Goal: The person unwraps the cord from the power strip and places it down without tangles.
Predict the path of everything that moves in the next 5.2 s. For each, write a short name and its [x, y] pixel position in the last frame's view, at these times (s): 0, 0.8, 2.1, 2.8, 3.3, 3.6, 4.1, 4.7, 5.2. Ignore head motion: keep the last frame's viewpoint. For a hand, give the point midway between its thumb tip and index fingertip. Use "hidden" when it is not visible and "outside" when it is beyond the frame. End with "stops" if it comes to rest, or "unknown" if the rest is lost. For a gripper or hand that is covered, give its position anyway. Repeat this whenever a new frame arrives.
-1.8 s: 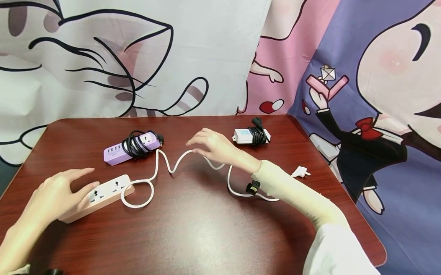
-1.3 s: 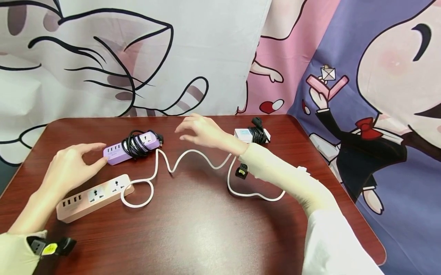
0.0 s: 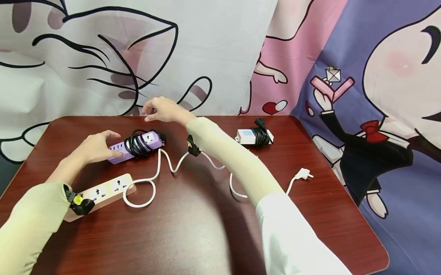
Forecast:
purple power strip with black cord: [136, 147] [137, 146] [138, 145] [137, 145] [138, 141] [137, 136] [136, 133] [137, 133] [143, 135]
left hand: [119, 145] [125, 149] [126, 150] [125, 150] [126, 144] [125, 141] [124, 139] [126, 139] [132, 140]
right hand: [142, 117] [135, 130] [139, 133] [141, 132] [148, 128] [155, 129] [164, 133] [173, 131] [177, 124]

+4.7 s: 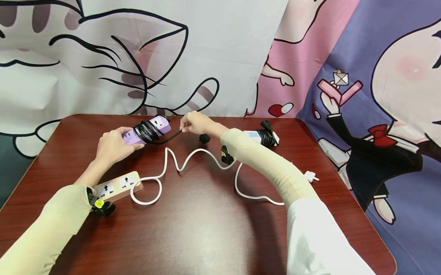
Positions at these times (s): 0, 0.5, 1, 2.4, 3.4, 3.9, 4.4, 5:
purple power strip with black cord: [145, 131] [152, 134] [154, 136] [151, 136] [146, 134] [143, 131] [141, 129] [141, 127]
right hand: [181, 131] [184, 124] [185, 114] [184, 96] [192, 108] [199, 117] [206, 124] [210, 124]

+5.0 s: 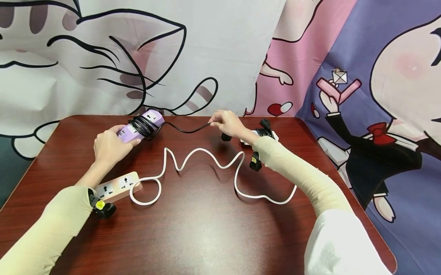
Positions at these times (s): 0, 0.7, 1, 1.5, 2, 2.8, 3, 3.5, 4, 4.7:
purple power strip with black cord: [140, 127] [141, 127] [144, 128] [147, 130] [151, 131] [154, 132] [154, 133] [153, 133] [148, 133] [142, 134]
left hand: [129, 133] [130, 133] [133, 134] [137, 136] [140, 136] [142, 137] [142, 138] [142, 139] [137, 138] [130, 138]
right hand: [209, 124] [207, 123] [204, 120] [200, 116] [202, 109] [199, 96] [198, 92] [199, 83] [202, 80] [209, 81]

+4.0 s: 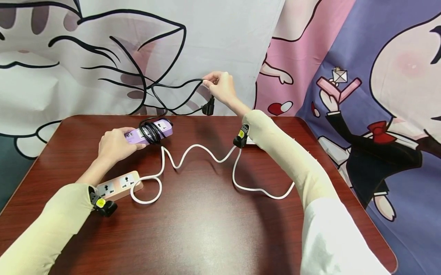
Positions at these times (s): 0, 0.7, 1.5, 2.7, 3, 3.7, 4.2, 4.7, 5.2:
purple power strip with black cord: [148, 132] [142, 133] [134, 134] [127, 128] [130, 125] [140, 124] [147, 126] [150, 133] [147, 137]
left hand: [137, 138] [131, 138] [122, 139] [116, 134] [119, 132] [129, 130] [135, 131] [138, 138] [135, 141]
right hand: [202, 79] [209, 80] [213, 91] [219, 100] [218, 100] [213, 95] [212, 90] [210, 84] [211, 79]

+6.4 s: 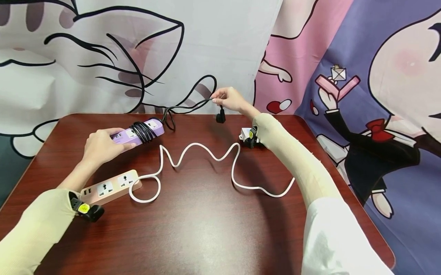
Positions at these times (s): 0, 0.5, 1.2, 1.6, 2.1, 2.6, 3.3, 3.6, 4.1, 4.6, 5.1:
right hand: [211, 99] [207, 117] [206, 131] [200, 129] [177, 111] [161, 115] [162, 122] [163, 125] [164, 125] [163, 115] [166, 108]

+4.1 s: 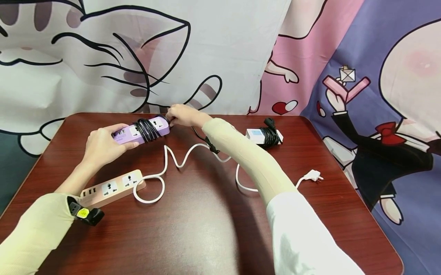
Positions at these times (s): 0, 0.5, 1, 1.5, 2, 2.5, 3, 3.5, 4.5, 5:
purple power strip with black cord: [141, 131] [143, 133] [143, 134] [141, 134] [140, 133] [136, 132] [135, 131] [131, 130] [122, 127] [115, 121]
left hand: [130, 135] [132, 137] [131, 139] [130, 140] [129, 138] [126, 137] [124, 135] [120, 135] [110, 133] [103, 128]
right hand: [169, 125] [168, 116] [171, 108] [176, 105] [181, 106] [186, 112] [189, 117] [191, 120] stops

